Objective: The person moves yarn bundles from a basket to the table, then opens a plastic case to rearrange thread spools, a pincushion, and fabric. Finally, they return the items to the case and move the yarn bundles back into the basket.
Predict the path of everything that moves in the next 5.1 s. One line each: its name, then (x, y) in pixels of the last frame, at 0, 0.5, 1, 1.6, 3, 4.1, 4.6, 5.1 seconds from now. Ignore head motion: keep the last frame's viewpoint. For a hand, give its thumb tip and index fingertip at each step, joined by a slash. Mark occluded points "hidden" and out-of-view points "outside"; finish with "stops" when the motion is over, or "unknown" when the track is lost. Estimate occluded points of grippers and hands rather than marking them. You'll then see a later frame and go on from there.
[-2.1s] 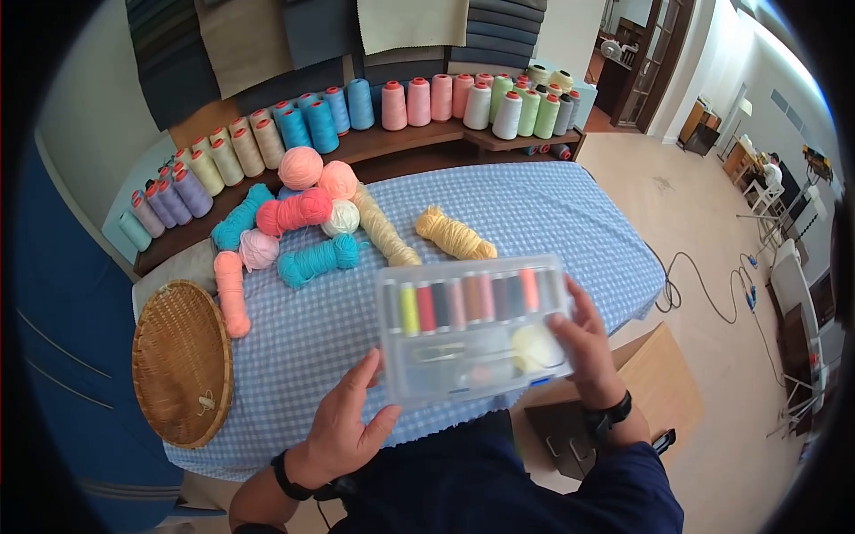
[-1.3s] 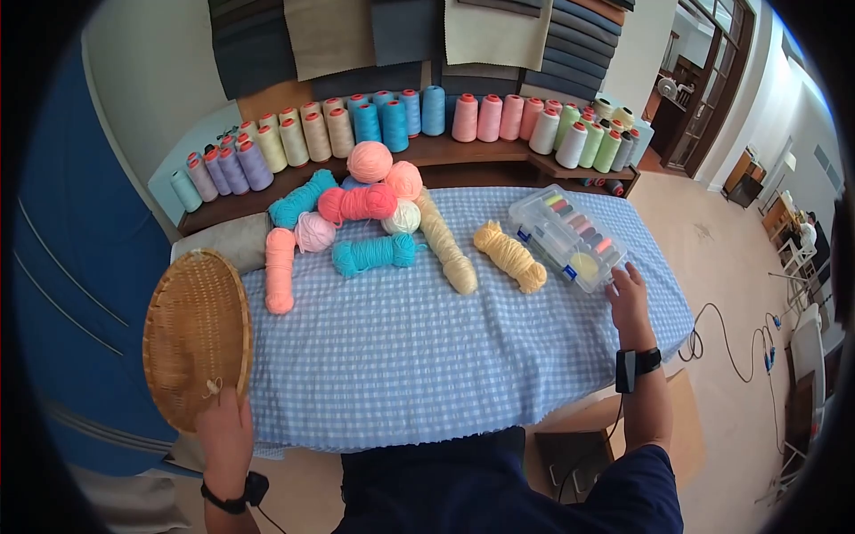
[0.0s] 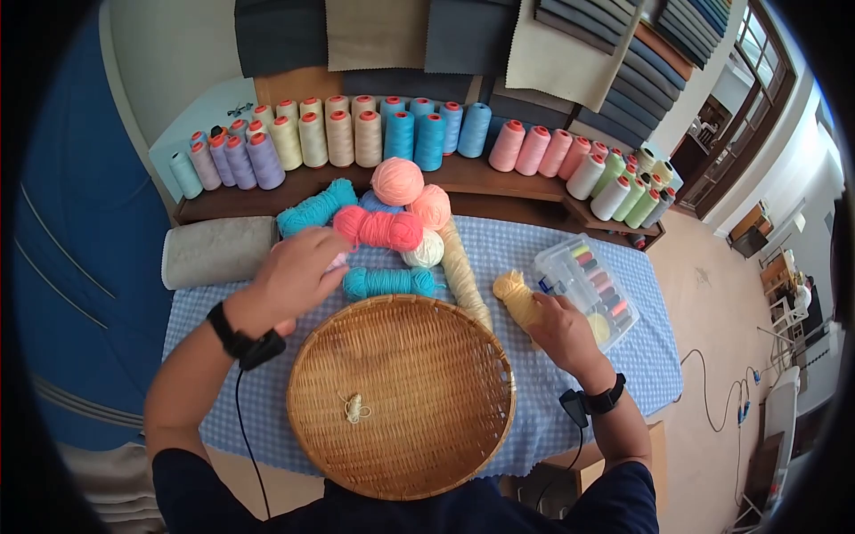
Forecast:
larger peach yarn ball: (397, 180) (403, 178) (400, 190) (374, 407) (364, 420) stops
smaller peach yarn ball: (429, 207) (429, 207) (429, 203) (438, 366) (438, 404) stops
pale pink yarn ball: (337, 262) (337, 262) (337, 262) (337, 262) (351, 311) (391, 374) stops
white yarn ball: (425, 248) (425, 248) (425, 248) (425, 248) (439, 295) (420, 448) stops
blue yarn ball: (375, 203) (375, 203) (375, 203) (375, 203) (375, 203) (399, 214) (395, 202) (339, 355)
coral red yarn skein: (378, 228) (378, 228) (378, 228) (378, 228) (378, 228) (384, 250) (397, 259) (496, 297)
left hand: (341, 272)/(345, 249) (398, 193)/(398, 156) (401, 211)/(402, 164) (371, 428)/(388, 384) (351, 337)/(350, 291) (389, 217)/(408, 212) (378, 228)/(406, 190) (319, 390)/(352, 346)
right hand: (534, 330)/(538, 296) (505, 296)/(513, 257) (414, 217)/(437, 186) (445, 390)/(423, 340) (447, 324)/(433, 263) (402, 261)/(408, 239) (426, 275)/(427, 240) (523, 336)/(542, 301)

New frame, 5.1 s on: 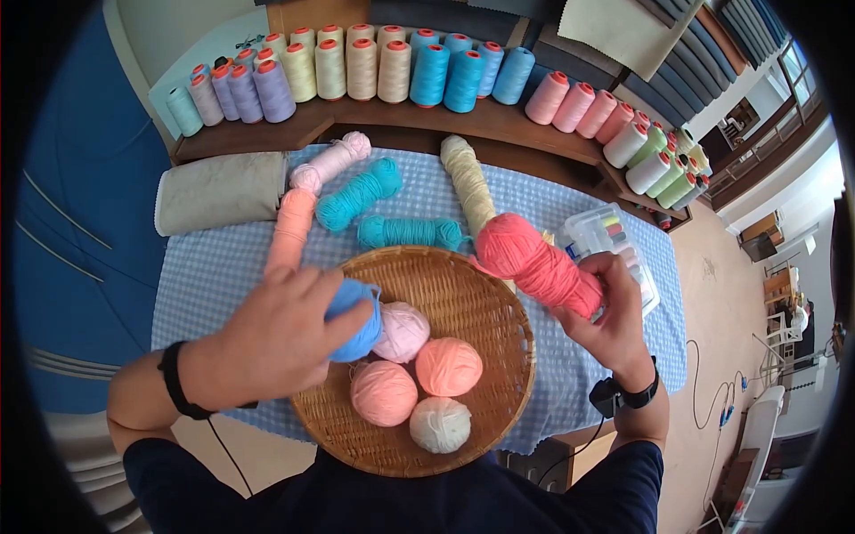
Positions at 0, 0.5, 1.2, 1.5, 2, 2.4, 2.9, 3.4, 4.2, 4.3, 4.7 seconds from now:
blue yarn ball: (347, 319) (363, 341) (334, 352) stops
coral red yarn skein: (538, 266) (470, 310) (461, 299) stops
teal yarn skein: (358, 194) (358, 194) (363, 189) (368, 197) (391, 269) (398, 277) (388, 279) stops
teal yarn skein: (410, 234) (410, 234) (410, 234) (410, 234) (410, 234) (410, 234) (412, 232) (468, 228) (457, 326) stops
yellow yarn skein: (548, 239) (548, 239) (547, 266) (552, 267) (491, 418) (487, 412) (494, 423) stops
peach yarn skein: (289, 232) (289, 232) (289, 232) (289, 232) (289, 232) (289, 232) (289, 232) (289, 232) (287, 221) (300, 233) (360, 433)
left hand: (321, 356)/(363, 308) (335, 363)/(374, 332) (342, 219)/(345, 191) (333, 233)/(344, 181) (354, 297)/(354, 259) (362, 301)/(354, 269) (376, 252)/(382, 222) (345, 185)/(357, 148) (304, 198)/(297, 132) (311, 214)/(299, 137) (380, 465)/(418, 462)
right hand: (556, 311)/(581, 274) (483, 350)/(506, 313) (552, 299)/(572, 257) (556, 303)/(576, 254) (542, 394)/(514, 376) (542, 395)/(496, 379) (459, 249)/(444, 215) (507, 273)/(490, 213) (482, 363)/(476, 306) stops

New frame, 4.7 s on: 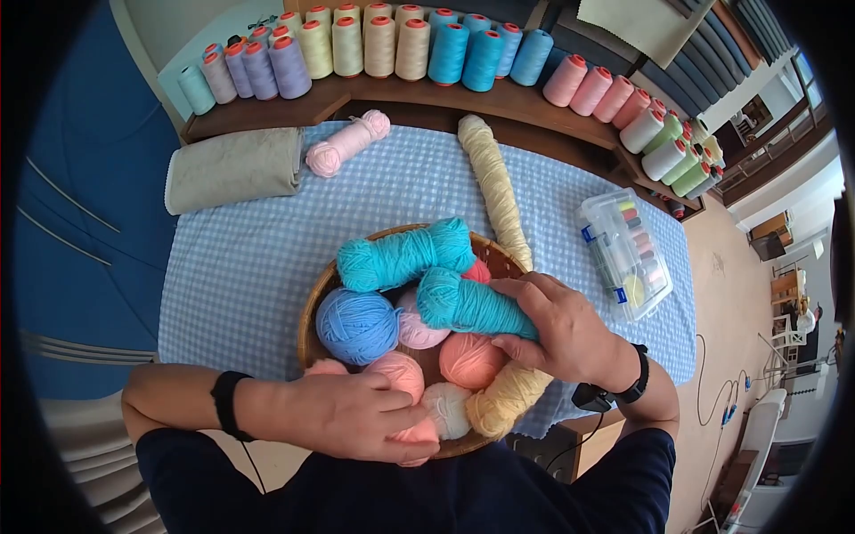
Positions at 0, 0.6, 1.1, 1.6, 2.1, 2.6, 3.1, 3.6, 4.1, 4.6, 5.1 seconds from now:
clear plastic sewing case: (625, 254) (625, 254) (625, 254) (625, 254) (625, 254) (625, 254) (625, 254) (622, 250) (584, 239) (554, 203) (562, 203)
round wicker basket: (418, 340) (418, 340) (418, 340) (418, 340) (418, 340) (418, 340) (418, 340) (431, 340) (392, 223) (398, 190) (396, 188)
teal yarn skein: (474, 304) (452, 305) stops
peach yarn skein: (374, 413) (379, 419) (397, 242) stops
pale pink yarn skein: (347, 143) (347, 143) (347, 143) (386, 143) (430, 406) (417, 188) stops
long cream yarn skein: (497, 191) (497, 191) (497, 191) (497, 191) (504, 189) (471, 250) (400, 153) stops
left hand: (394, 446)/(434, 442) (390, 451)/(420, 434) (351, 226)/(356, 191) (346, 178)/(363, 131) (376, 405)/(417, 371) (400, 187)/(403, 86) (313, 313)/(320, 245) (320, 344)/(344, 309) (294, 280)/(314, 242) (314, 228)/(329, 210) (285, 289)/(297, 290)
right hand: (503, 344)/(497, 281) (492, 348)/(471, 282) (513, 281)/(513, 230) (511, 246)/(506, 205) (518, 221)/(514, 174) (563, 299)/(535, 270) (582, 339)/(582, 304) (648, 276)/(671, 272) (624, 248)/(632, 227) (595, 194)/(594, 180) (583, 276)/(591, 294)

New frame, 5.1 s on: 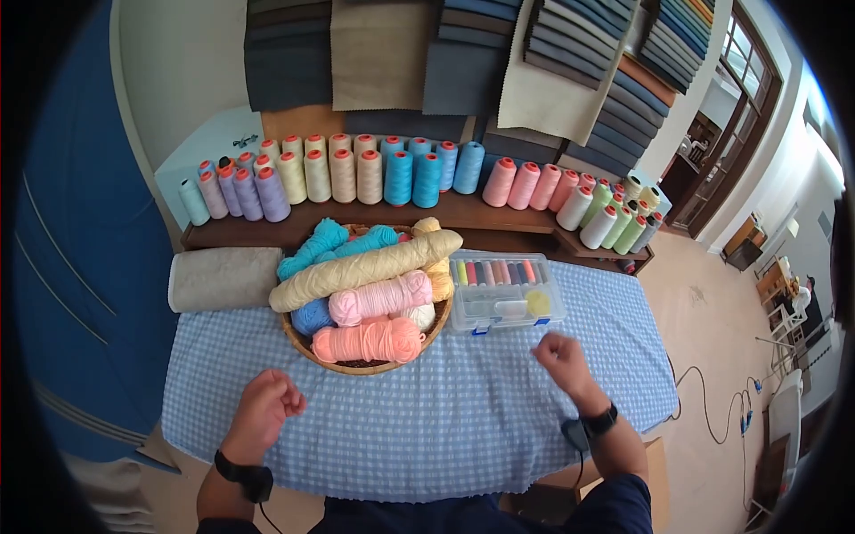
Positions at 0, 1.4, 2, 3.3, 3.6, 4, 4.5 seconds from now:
round wicker basket: (365, 299) (365, 299) (366, 298) (401, 415) stops
long cream yarn skein: (365, 268) (365, 268) (365, 268) (413, 424) (407, 423) (383, 307) (320, 267)
left hand: (281, 381)/(291, 382) (287, 379)/(287, 388) (302, 330)/(301, 309) (332, 417)/(353, 380) (359, 422)/(376, 393) (321, 328)/(324, 300) (307, 283)/(294, 278)
right hand: (533, 349)/(543, 362) (524, 391)/(547, 401) (524, 386)/(530, 401) (511, 323)/(509, 291) (501, 462)/(475, 421) (462, 326)/(456, 293) (425, 318)/(407, 286)

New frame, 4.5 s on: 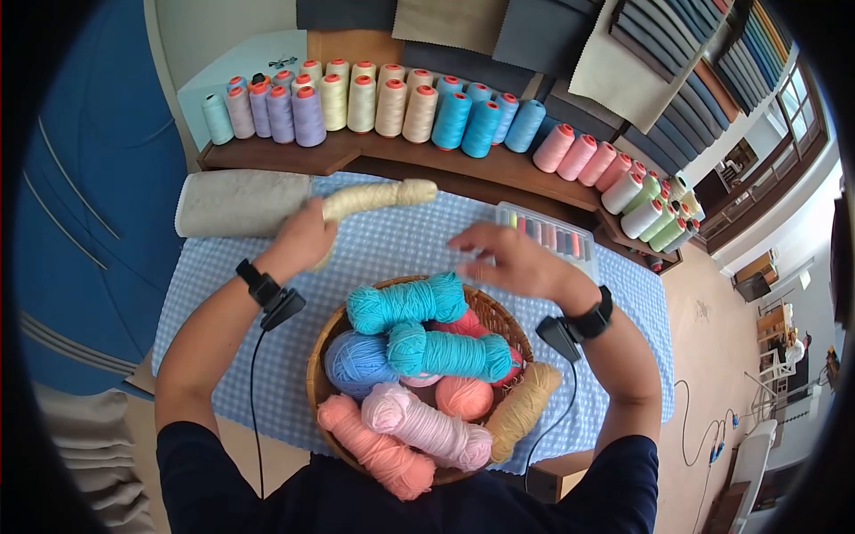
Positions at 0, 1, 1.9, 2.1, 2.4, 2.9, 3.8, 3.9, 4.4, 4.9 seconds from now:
blue yarn ball: (358, 363) (358, 363) (372, 363) (373, 366) (381, 294) (370, 228) stops
coral red yarn skein: (468, 326) (468, 326) (462, 336) (462, 337) (465, 337) (479, 313) (457, 257) (459, 259) (475, 270) (480, 240)
teal yarn skein: (406, 302) (482, 211) (479, 221) stops
teal yarn skein: (449, 352) (451, 308) (363, 280) stops
pale pink yarn skein: (426, 426) (426, 426) (426, 426) (426, 426) (426, 426) (426, 426) (430, 193) (438, 203) (440, 237) (447, 269)
left hand: (333, 217)/(319, 210) (401, 334)/(432, 285) (360, 383)/(396, 355) (357, 399)/(388, 357) (358, 346)/(403, 272) (407, 294)/(419, 258) (424, 208)/(410, 178) (431, 218)/(419, 189) (429, 253)/(408, 250) (409, 271)/(431, 259)
right hand: (465, 275)/(451, 237) (492, 238)/(507, 211) (470, 363)/(473, 308) (467, 366)/(461, 298) (470, 364)/(460, 294) (489, 342)/(475, 274) (468, 285)/(468, 242) (471, 287)/(468, 245) (491, 291)/(477, 254) (498, 268)/(489, 229)

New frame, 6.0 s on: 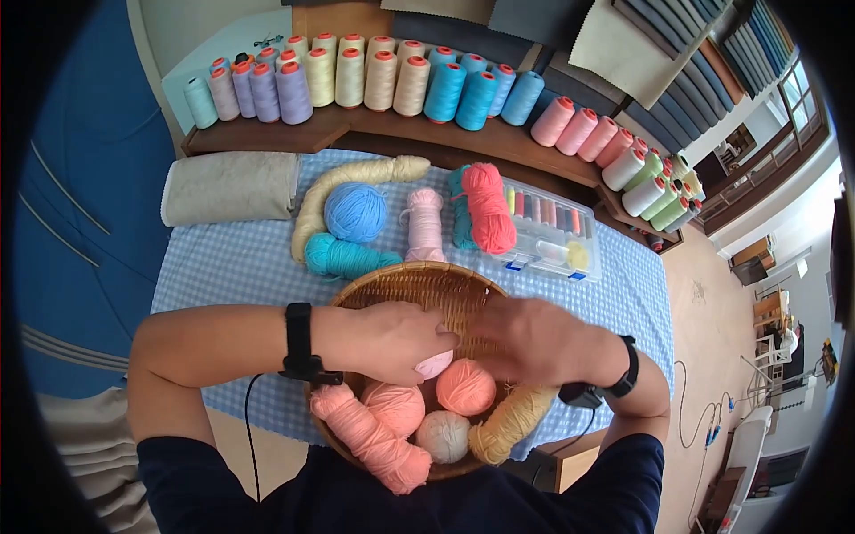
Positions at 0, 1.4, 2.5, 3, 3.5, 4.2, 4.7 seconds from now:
round wicker basket: (421, 371) (421, 371) (421, 371) (421, 371) (421, 371) (430, 379) (343, 367)
larger peach yarn ball: (394, 406) (394, 406) (387, 400) (400, 293) (392, 141) stops
smaller peach yarn ball: (465, 387) (439, 165) stops
pale pink yarn ball: (430, 355) (395, 183) stops
white yarn ball: (444, 437) (444, 437) (444, 437) (444, 437) (444, 437) (441, 259) (402, 224)
yellow yarn skein: (513, 419) (513, 419) (512, 405) (507, 191) (461, 221) (484, 232) (484, 232)
peach yarn skein: (370, 438) (370, 447) (329, 178) stops
left hand: (420, 374)/(449, 344) (343, 449)/(366, 426) (375, 417)/(401, 367) (402, 329)/(421, 259) (391, 160)/(384, 118) (343, 331)/(339, 281) (235, 350)/(247, 323)
right hand: (482, 363)/(481, 333) (451, 187)/(443, 151) (542, 420)/(499, 382) (493, 191)/(527, 158) (452, 265)/(460, 228) (430, 299)/(436, 211) (469, 268)/(463, 227)

